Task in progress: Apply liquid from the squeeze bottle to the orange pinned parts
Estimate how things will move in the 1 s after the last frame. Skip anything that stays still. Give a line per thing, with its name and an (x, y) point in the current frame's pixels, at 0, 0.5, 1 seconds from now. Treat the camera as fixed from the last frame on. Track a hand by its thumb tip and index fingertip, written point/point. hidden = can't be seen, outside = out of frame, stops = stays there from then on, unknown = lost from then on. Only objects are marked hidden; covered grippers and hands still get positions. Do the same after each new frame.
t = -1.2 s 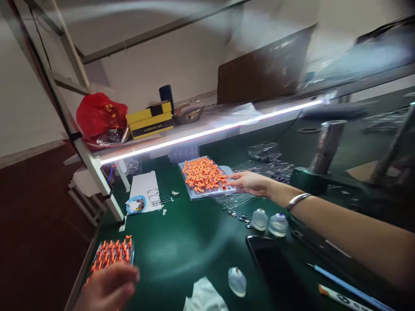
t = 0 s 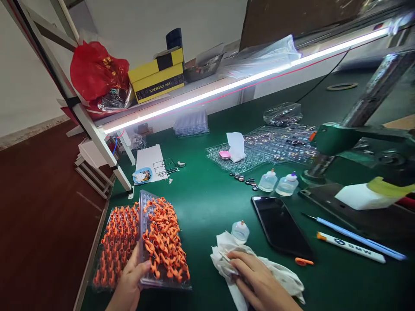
clear plastic tray: (162, 242) (151, 236) (151, 205)
pile of orange pinned parts: (165, 239) (183, 245) (183, 245)
white cloth: (250, 270) (255, 271) (257, 262)
left hand: (149, 259)/(143, 237) (144, 250)/(139, 229) (140, 226)/(132, 209)
right hand: (235, 274)/(223, 264) (241, 272)/(228, 263) (172, 258)/(166, 231)

